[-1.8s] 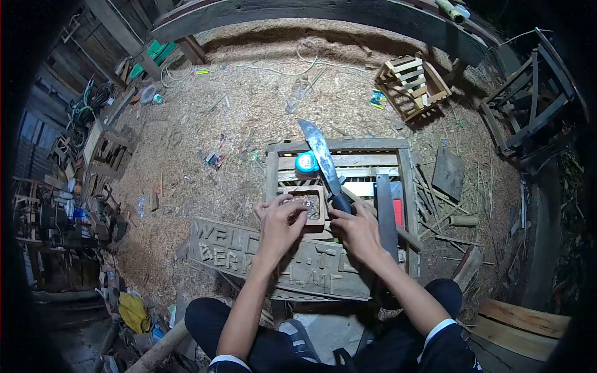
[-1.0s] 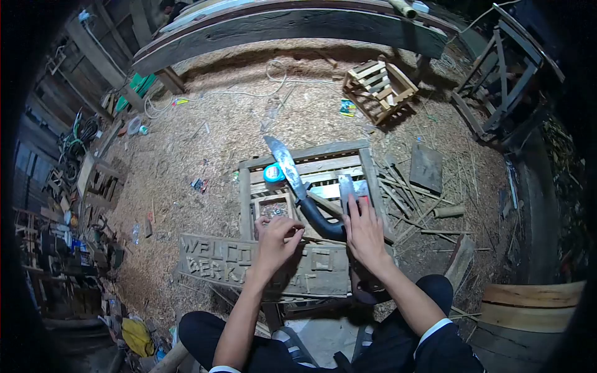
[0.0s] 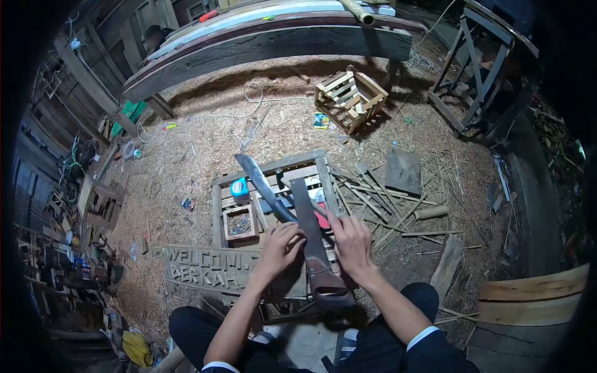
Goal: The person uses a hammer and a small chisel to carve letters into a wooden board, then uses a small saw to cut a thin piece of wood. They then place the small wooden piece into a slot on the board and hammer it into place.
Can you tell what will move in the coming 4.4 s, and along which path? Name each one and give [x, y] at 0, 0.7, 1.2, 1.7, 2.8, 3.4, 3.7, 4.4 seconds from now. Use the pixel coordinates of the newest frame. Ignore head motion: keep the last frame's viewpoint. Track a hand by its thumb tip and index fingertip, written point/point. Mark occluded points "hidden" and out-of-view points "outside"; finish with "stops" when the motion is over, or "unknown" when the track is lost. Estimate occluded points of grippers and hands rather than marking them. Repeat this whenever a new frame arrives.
claw hammer with wooden handle: [322, 211] [283, 216] [290, 251] [273, 247] [276, 257] [280, 254] [285, 250] [294, 250]
small metal nail: hidden hidden [257, 289] [265, 290] [261, 286] [266, 276] [263, 273] [269, 278]
left hand: [304, 241]/[303, 232] [263, 275]/[263, 268] [252, 289]/[254, 284] [261, 292]/[264, 287] [259, 287]/[259, 282] [263, 278]/[263, 274] [261, 277]/[260, 272] [266, 279]/[264, 274]
right hand: [337, 230]/[331, 212] [284, 258]/[297, 235] [292, 285]/[288, 270] [271, 289]/[269, 280] [289, 292]/[297, 261] [290, 283]/[279, 276] [294, 280]/[286, 275] [302, 280]/[295, 277]

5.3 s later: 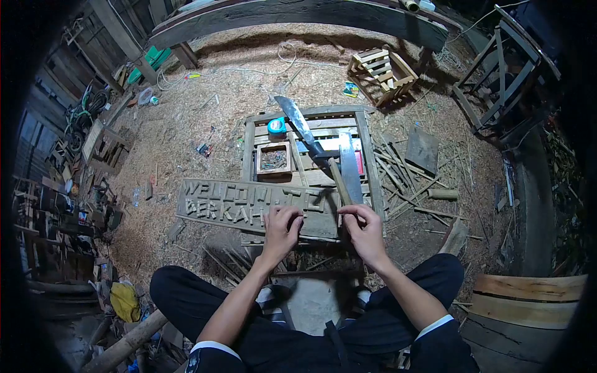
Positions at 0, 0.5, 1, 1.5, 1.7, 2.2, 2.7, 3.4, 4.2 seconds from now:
claw hammer with wooden handle: [340, 185] [332, 204] [325, 222] stops
right hand: [346, 212]/[340, 209] [333, 225]/[338, 203] [335, 240]/[337, 225] stops

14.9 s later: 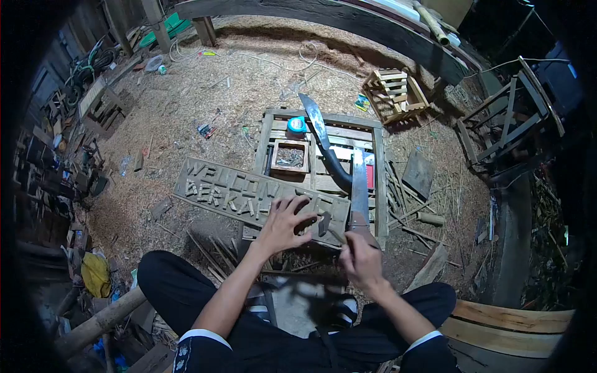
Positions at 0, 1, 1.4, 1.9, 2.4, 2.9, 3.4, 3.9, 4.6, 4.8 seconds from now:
claw hammer with wooden handle: [340, 238] [343, 228] [342, 229] [343, 229] [346, 226] [346, 224] [344, 230] [346, 226] [346, 220] [346, 217]
left hand: [309, 231]/[314, 211] [302, 240]/[315, 213] [300, 240]/[313, 211] [304, 240]/[313, 213] stops
right hand: [344, 244]/[348, 232] [338, 233]/[338, 224] [337, 235]/[336, 224] [337, 233]/[338, 223] [339, 230]/[340, 219] [340, 228]/[340, 218] [338, 235]/[338, 224] [339, 230]/[339, 218] [340, 225]/[340, 215] [340, 223]/[339, 212]

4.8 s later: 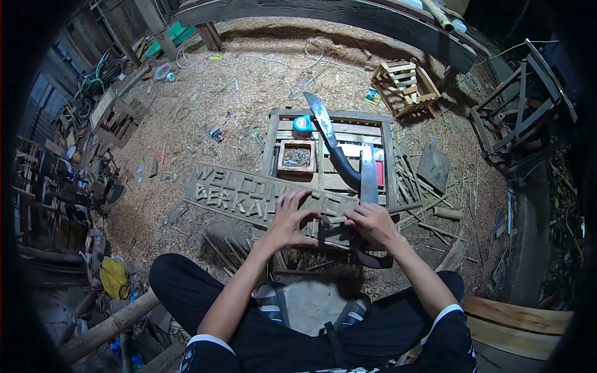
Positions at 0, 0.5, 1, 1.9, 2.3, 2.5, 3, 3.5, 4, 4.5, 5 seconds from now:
claw hammer with wooden handle: [354, 216] [353, 217] [354, 218] [355, 220] [359, 218] [359, 219] [353, 220] [353, 223] [336, 237] [338, 232] [345, 229]
left hand: [314, 241]/[317, 212] [313, 240]/[317, 211] [312, 240]/[316, 211] [309, 240]/[316, 211] [315, 241]/[315, 212] [313, 241]/[313, 212] [313, 241]/[315, 209] [315, 241]/[315, 211] [312, 241]/[311, 210] [308, 239]/[309, 209] [308, 240]/[307, 206]
right hand: [348, 222]/[347, 212] [347, 221]/[347, 211] [346, 221]/[349, 212] [345, 221]/[347, 212] [350, 218]/[353, 212] [349, 218]/[354, 212] [344, 221]/[350, 214] [343, 219]/[349, 215] [337, 243]/[341, 227] [338, 238]/[343, 220] [339, 237]/[343, 214]

